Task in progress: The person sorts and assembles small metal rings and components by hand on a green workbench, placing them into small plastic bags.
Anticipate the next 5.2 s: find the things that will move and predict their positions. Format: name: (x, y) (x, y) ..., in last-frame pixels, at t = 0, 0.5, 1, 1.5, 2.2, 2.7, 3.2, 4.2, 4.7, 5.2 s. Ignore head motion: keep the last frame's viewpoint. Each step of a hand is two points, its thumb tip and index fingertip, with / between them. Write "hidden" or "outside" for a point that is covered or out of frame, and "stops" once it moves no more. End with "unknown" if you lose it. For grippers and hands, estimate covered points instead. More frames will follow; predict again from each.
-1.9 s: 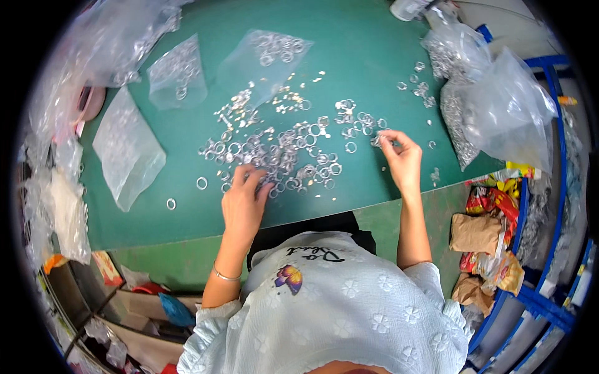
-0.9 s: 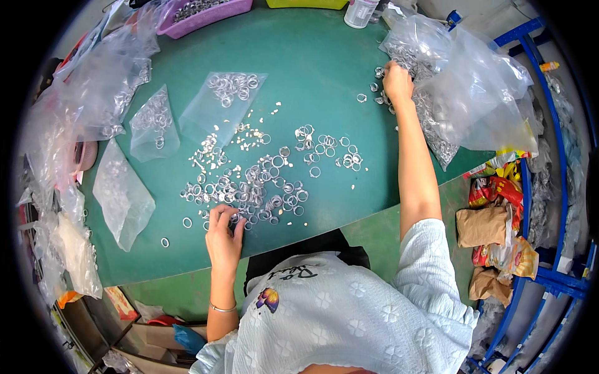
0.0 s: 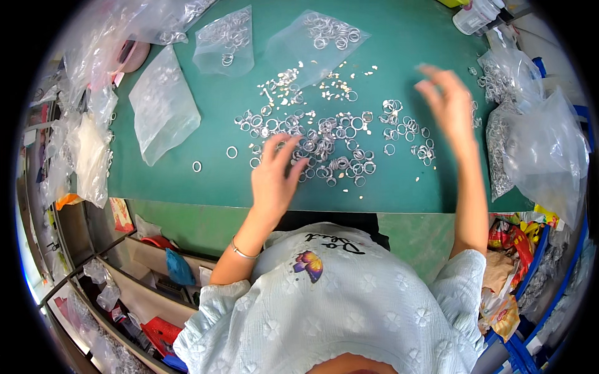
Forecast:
left hand: (301, 160)/(296, 142) (282, 154)/(276, 149) (307, 150)/(304, 146) (291, 147)/(288, 142) (285, 163)/(282, 145) (311, 178)/(311, 161) (315, 174)/(314, 162) (330, 173)/(335, 158) (325, 158)/(324, 153) (314, 152)/(312, 148)
right hand: (423, 86)/(427, 70) (366, 143)/(369, 133) (334, 152)/(330, 142) (325, 161)/(321, 155) (469, 120)/(474, 118) (362, 155)/(364, 143) (351, 166)/(353, 159) (474, 113)/(476, 108) (387, 141)/(388, 127) (415, 160)/(425, 148)

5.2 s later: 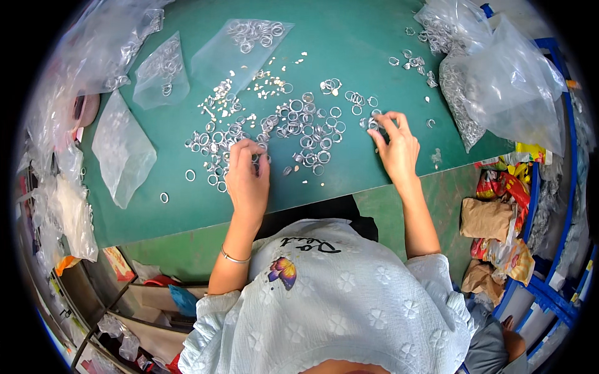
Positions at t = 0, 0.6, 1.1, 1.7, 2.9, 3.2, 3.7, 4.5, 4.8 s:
silver ring with setting: hidden hidden hidden hidden hidden (284, 145) (283, 149) (305, 162) (309, 166)
silver ring with setting: hidden hidden hidden hidden hidden (289, 144) (291, 144) (314, 160) (312, 167)
handful of silver rings: hidden hidden hidden hidden hidden (261, 165) (269, 171) (280, 179) (283, 179)
left hand: (264, 155)/(259, 152) (280, 160)/(274, 154) (303, 162)/(299, 158) (230, 163)/(222, 155) (274, 156)/(268, 138) (283, 155)/(283, 145) (280, 157)/(287, 145) (302, 170)/(306, 162) (305, 171)/(309, 163)
right hand: (369, 132)/(376, 118) (330, 140)/(330, 132) (324, 150)/(324, 141) (325, 150)/(322, 144) (294, 137)/(295, 133) (291, 150)/(293, 143) (293, 151)/(295, 144) (316, 162)/(316, 160) (316, 169)/(316, 163)

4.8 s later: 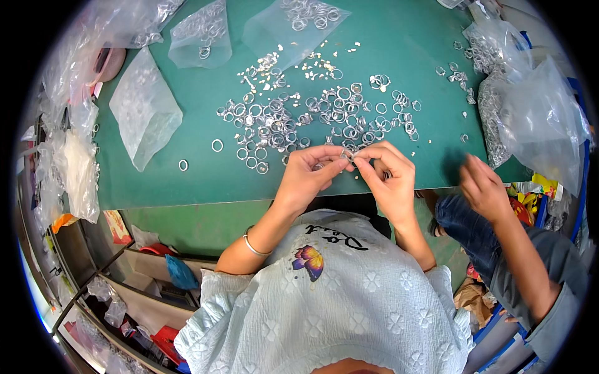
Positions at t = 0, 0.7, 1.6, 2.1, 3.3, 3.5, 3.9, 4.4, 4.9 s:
silver ring with setting: (353, 158) (352, 162) (353, 166) (356, 172) hidden hidden hidden hidden hidden
handful of silver rings: (318, 165) (318, 170) (310, 179) hidden (303, 183) (298, 189) (301, 193) hidden hidden
left hand: (343, 161)/(347, 153) (343, 165)/(347, 153) (334, 173)/(338, 154) (321, 163)/(319, 143) (310, 155)/(331, 160) (301, 166)/(316, 171) (305, 181)/(312, 168) (268, 147)/(259, 142) (264, 140)/(260, 129)
right hand: (356, 161)/(358, 155) (362, 175)/(352, 166) (359, 171)/(360, 164) (361, 176)/(362, 173) (310, 191)/(308, 182) (316, 153)/(315, 137) (318, 128)/(314, 114) (328, 117)/(318, 109) (320, 126)/(313, 109)

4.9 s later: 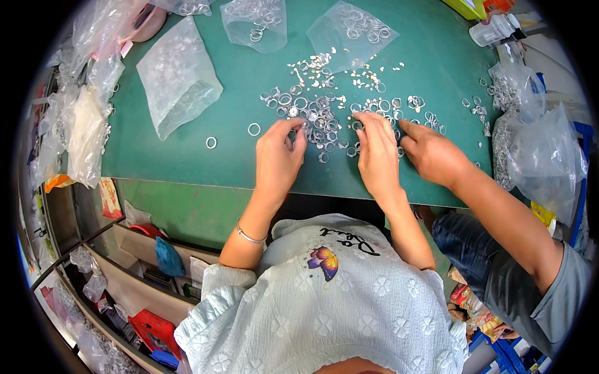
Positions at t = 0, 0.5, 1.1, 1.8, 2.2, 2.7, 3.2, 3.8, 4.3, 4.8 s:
plain silver ring: (211, 143) (211, 143) (211, 143) (211, 143) (211, 143) (216, 141) (221, 138) (233, 111) (248, 83) hidden
plain silver ring: hidden hidden hidden hidden hidden hidden (312, 106) (304, 124) hidden hidden
left hand: (303, 133)/(302, 123) (315, 134)/(320, 124) (324, 118)/(331, 116) (312, 165)/(313, 146) (197, 102)/(189, 97) (229, 139)/(221, 129) (230, 143)/(219, 133) (296, 143)/(298, 124) (249, 90)/(244, 74) outside
right hand: (361, 131)/(358, 115) (351, 132)/(340, 118) (355, 127)/(340, 117) (329, 146)/(312, 129) (312, 134)/(310, 116) (301, 110)/(294, 103) (318, 105)/(312, 101) (306, 126)/(294, 124) (306, 128)/(298, 117) (330, 140)/(320, 135)

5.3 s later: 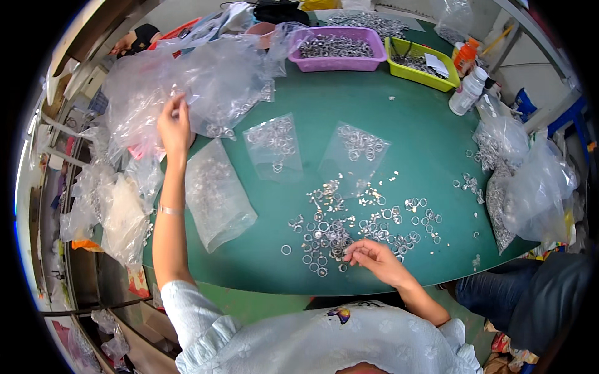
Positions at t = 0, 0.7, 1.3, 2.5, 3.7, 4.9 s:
large silver ring: hidden hidden hidden (344, 264) (343, 276) (346, 275)
handful of silver rings: hidden (282, 279) (288, 276) (331, 278) (331, 290) (333, 288)
left hand: (188, 104)/(187, 97) (286, 264)/(286, 254) (293, 261)/(294, 253) (348, 271)/(346, 255) (345, 283)/(347, 268) (347, 282)/(349, 265)
right hand: (355, 254)/(348, 250) (384, 113)/(388, 102) (390, 237)/(390, 222) (369, 255)/(376, 229) (381, 270)/(385, 256) (382, 259)/(386, 240)

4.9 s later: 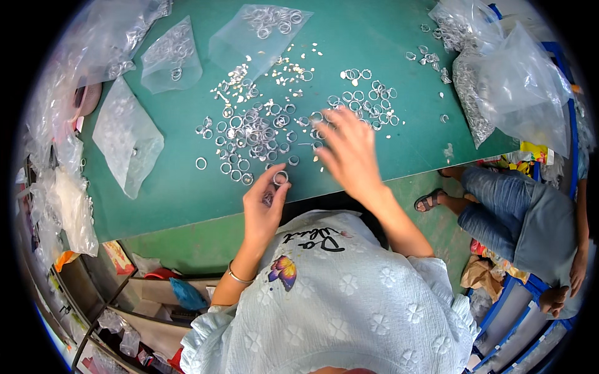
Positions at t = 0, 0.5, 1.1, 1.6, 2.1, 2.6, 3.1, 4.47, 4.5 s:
large silver ring: (281, 178) (274, 177) (258, 182) (253, 184) (249, 181) (245, 178) (247, 181) (222, 194) (222, 194)
handful of silver rings: (269, 197) (264, 199) (251, 206) (248, 206) (243, 204) (239, 201) (242, 204) hidden hidden
left hand: (285, 186)/(282, 165) (278, 185)/(272, 166) (264, 189)/(256, 172) (261, 189)/(252, 172) unknown
right hand: (323, 150)/(323, 125) (283, 158)/(278, 125) (272, 147)/(268, 124) (274, 135)/(269, 125) (302, 123)/(292, 114) (319, 114)/(311, 107) (248, 117)/(248, 110) (277, 156)/(267, 147) (280, 153)/(271, 144)

